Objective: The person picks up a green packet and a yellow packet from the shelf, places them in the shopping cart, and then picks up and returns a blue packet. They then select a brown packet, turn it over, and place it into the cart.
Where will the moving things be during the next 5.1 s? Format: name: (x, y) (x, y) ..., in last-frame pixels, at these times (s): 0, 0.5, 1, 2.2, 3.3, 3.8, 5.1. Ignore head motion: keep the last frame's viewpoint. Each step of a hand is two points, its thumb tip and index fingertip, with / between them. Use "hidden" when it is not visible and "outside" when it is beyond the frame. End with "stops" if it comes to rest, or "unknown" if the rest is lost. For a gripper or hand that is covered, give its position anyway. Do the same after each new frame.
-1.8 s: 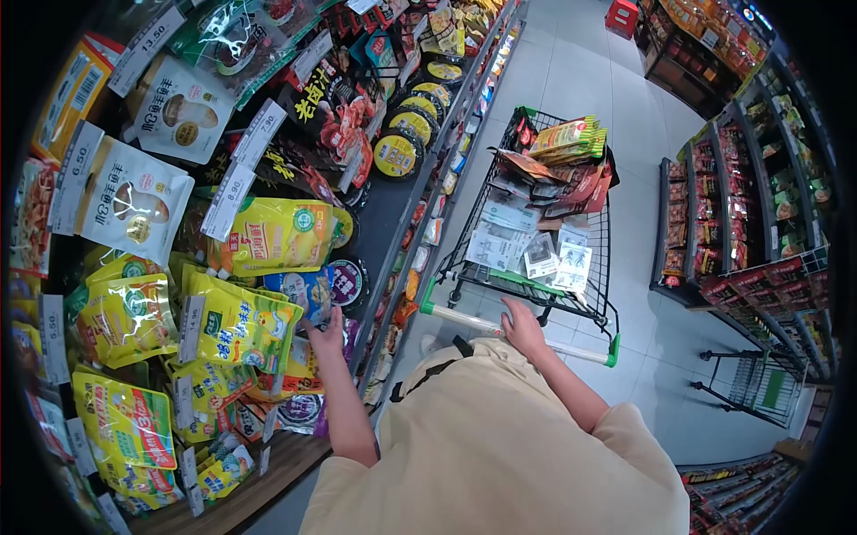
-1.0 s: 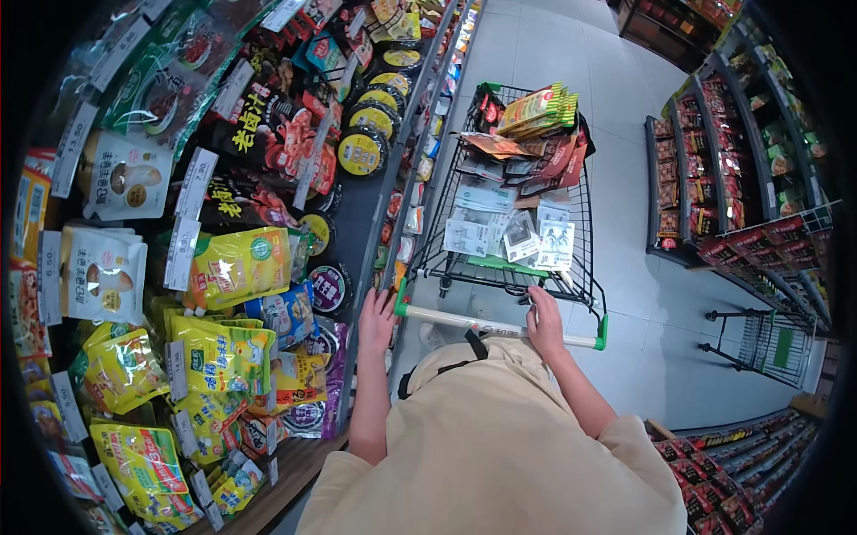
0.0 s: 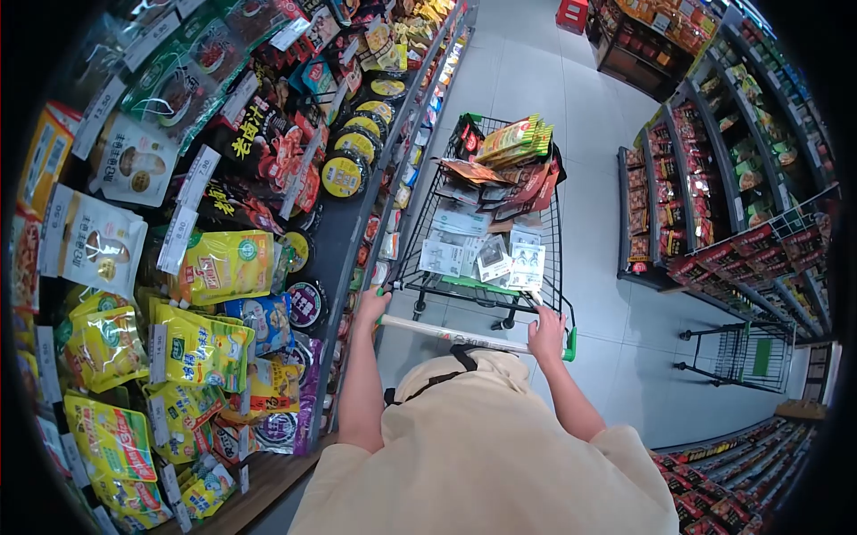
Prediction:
shopping cart with green trim: (490, 234) (487, 238) (483, 248) (477, 249) (456, 256) (460, 254) (464, 242)
left hand: (389, 295)/(388, 289) (390, 302)/(387, 288) (391, 310)/(390, 293) (380, 294)/(382, 280) (358, 320)/(359, 303) (360, 326)/(360, 311) (367, 322)/(365, 307)
right hand: (535, 323)/(537, 308) (536, 326)/(537, 312) (538, 330)/(540, 317) (527, 325)/(530, 312) (506, 346)/(509, 332) (508, 347)/(510, 333) unknown

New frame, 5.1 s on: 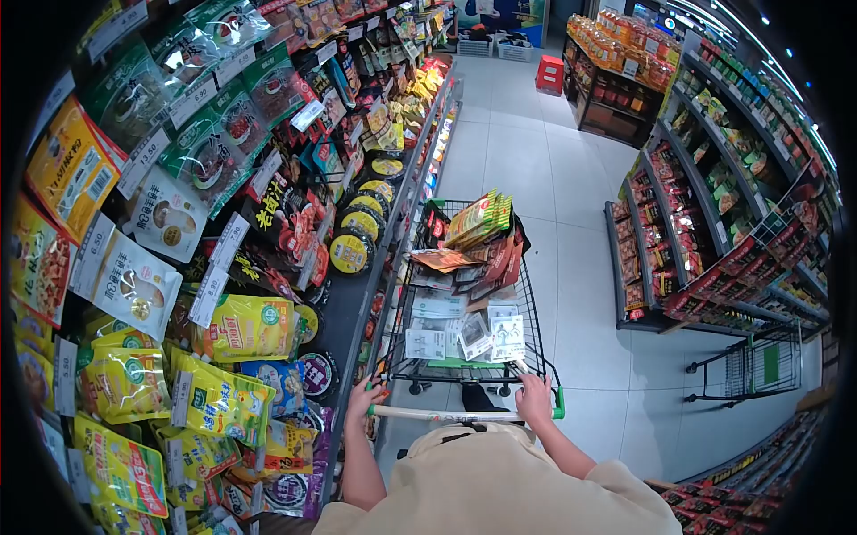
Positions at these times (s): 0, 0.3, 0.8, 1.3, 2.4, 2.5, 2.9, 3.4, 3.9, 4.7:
left hand: (379, 387)/(376, 374) (380, 387)/(377, 374) (382, 386)/(380, 375) (381, 386)/(379, 374) (383, 365)/(373, 359) stops

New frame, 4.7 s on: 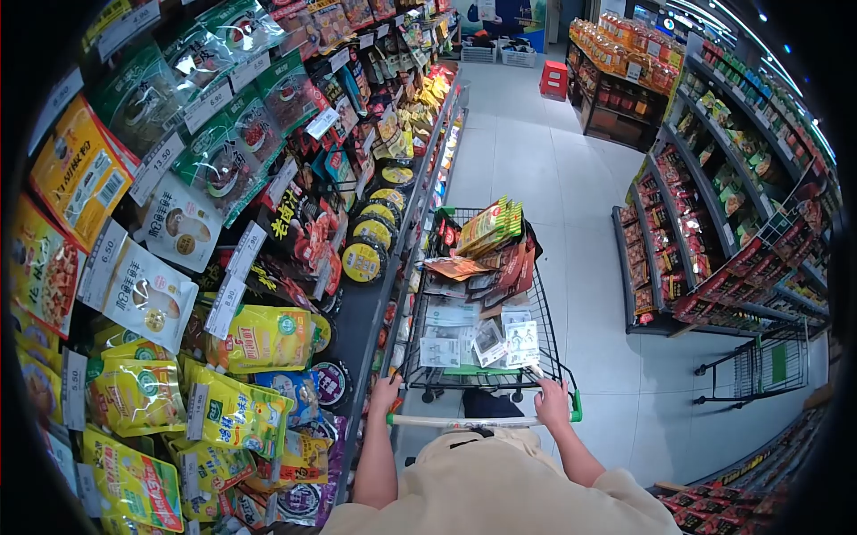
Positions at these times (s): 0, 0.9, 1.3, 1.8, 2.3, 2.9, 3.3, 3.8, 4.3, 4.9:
shopping cart with green trim: (481, 318) (482, 317) (484, 316) (483, 319) (485, 316) (492, 308) (494, 308) (492, 306) (491, 294) (500, 254)
brown seasoning packet: (454, 267) (454, 267) (454, 267) (454, 267) (454, 267) (458, 266) (460, 260) (434, 310) (433, 310) (452, 295)
left hand: (399, 375)/(397, 383) (400, 377)/(398, 383) (400, 376)/(400, 381) (400, 375)/(402, 381) (402, 362)/(393, 353) (450, 270)/(449, 282) (453, 255)/(455, 262) (408, 324)/(411, 328) (415, 320)/(420, 323) (447, 295)/(447, 304)
right hand: (539, 395)/(538, 384) (539, 395)/(539, 384) (540, 394)/(540, 383) (539, 395)/(540, 383) (537, 389)/(539, 383) (552, 390)/(554, 379) (546, 393)/(551, 379) (539, 393)/(544, 377) (542, 381)/(546, 367) (553, 329)/(556, 317)

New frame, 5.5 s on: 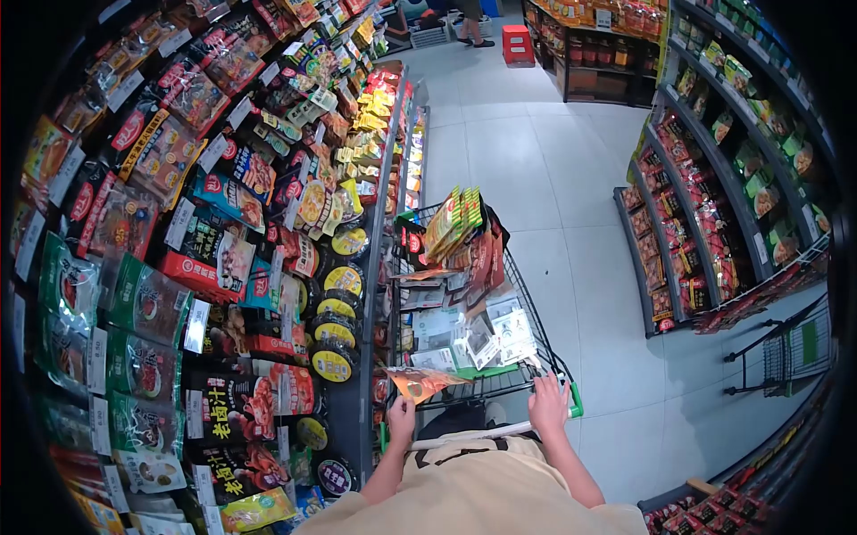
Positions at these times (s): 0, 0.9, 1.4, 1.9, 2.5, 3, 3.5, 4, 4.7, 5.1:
shopping cart with green trim: (467, 320) (463, 201) (465, 155) (465, 118) (457, 97) (446, 87) (439, 80) (438, 74) (430, 66) (430, 66)
brown seasoning packet: (423, 383) (422, 245) (428, 184) (432, 140) (428, 114) (421, 101) (417, 93) (416, 88) (408, 73) (407, 63)
left hand: (412, 401)/(410, 410) (419, 261)/(416, 270) (424, 197)/(421, 205) (427, 152)/(425, 158) (422, 124)/(420, 129) (418, 109)/(416, 115) (415, 101)/(414, 106) (415, 96)/(414, 100) (416, 65)/(416, 70) (383, 82)/(380, 83)
right hand: (535, 396)/(538, 380) (534, 263)/(533, 252) (525, 198)/(526, 191) (517, 151)/(517, 146) (502, 123)/(503, 119) (491, 106)/(492, 103) (486, 99)/(487, 95) (471, 90)/(467, 83) (430, 88)/(426, 86) (418, 64)/(417, 70)

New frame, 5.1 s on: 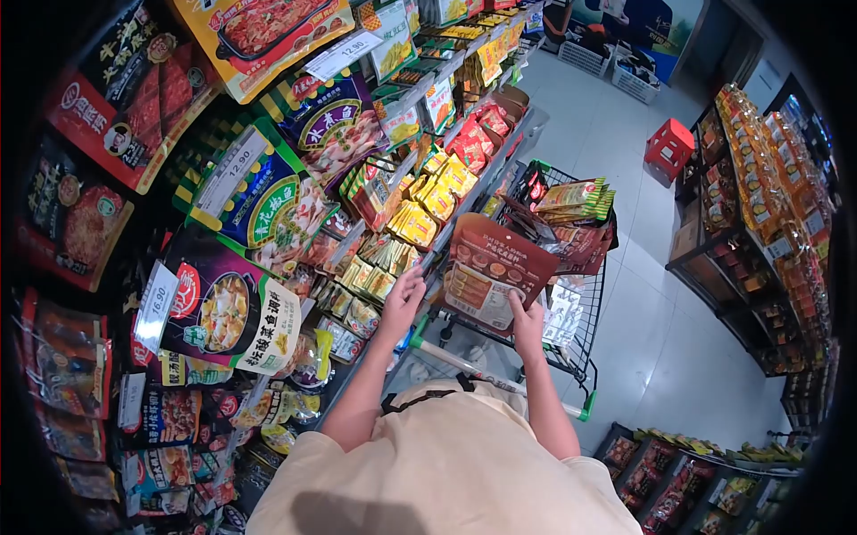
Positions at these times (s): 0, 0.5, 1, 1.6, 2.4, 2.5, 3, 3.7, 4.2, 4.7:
brown seasoning packet: (495, 273) (439, 291) (406, 306) (426, 302) (396, 316) (391, 319) (384, 312) (392, 311) stops
left hand: (421, 285)/(421, 269) (391, 297)/(405, 303) (407, 305)/(423, 310) (389, 310)/(413, 311) (359, 315)/(373, 318) (355, 316)/(369, 321) (350, 322)/(366, 325) (360, 323)/(373, 325) (355, 321)/(365, 319) (362, 325)/(371, 320)
right hand: (513, 293)/(504, 292) (458, 305)/(449, 305) (437, 291)/(445, 266) (477, 280)/(470, 280) (436, 301)/(430, 301) (432, 301)/(425, 300) stops

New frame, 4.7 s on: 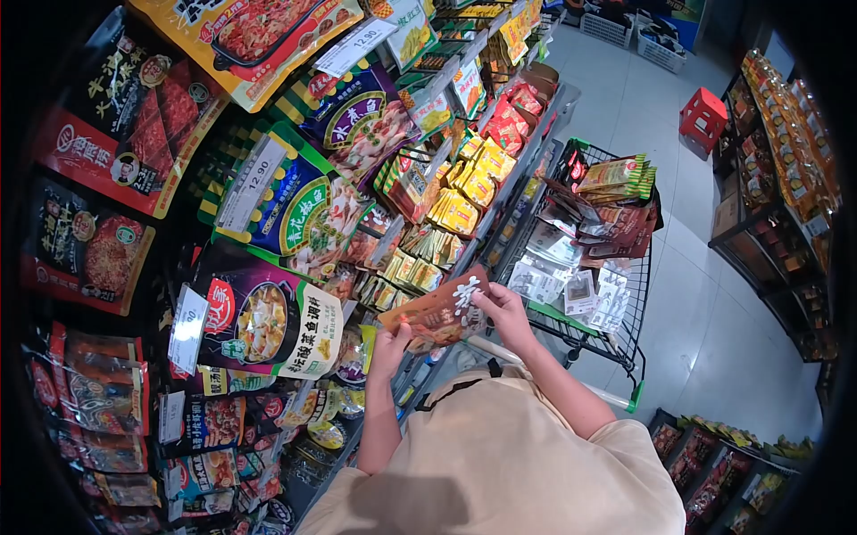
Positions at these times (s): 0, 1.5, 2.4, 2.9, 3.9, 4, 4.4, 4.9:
brown seasoning packet: (437, 310) (404, 311) (399, 271) (397, 263) stops
left hand: (406, 324)/(415, 318) (377, 318)/(383, 314) (367, 275)/(377, 273) (371, 263)/(378, 260) (366, 263)/(377, 267) (367, 264)/(377, 266) (372, 271)/(379, 269) (366, 264)/(372, 262)
right hand: (477, 294)/(470, 293) (450, 307)/(449, 283) (461, 311)/(457, 291) stops

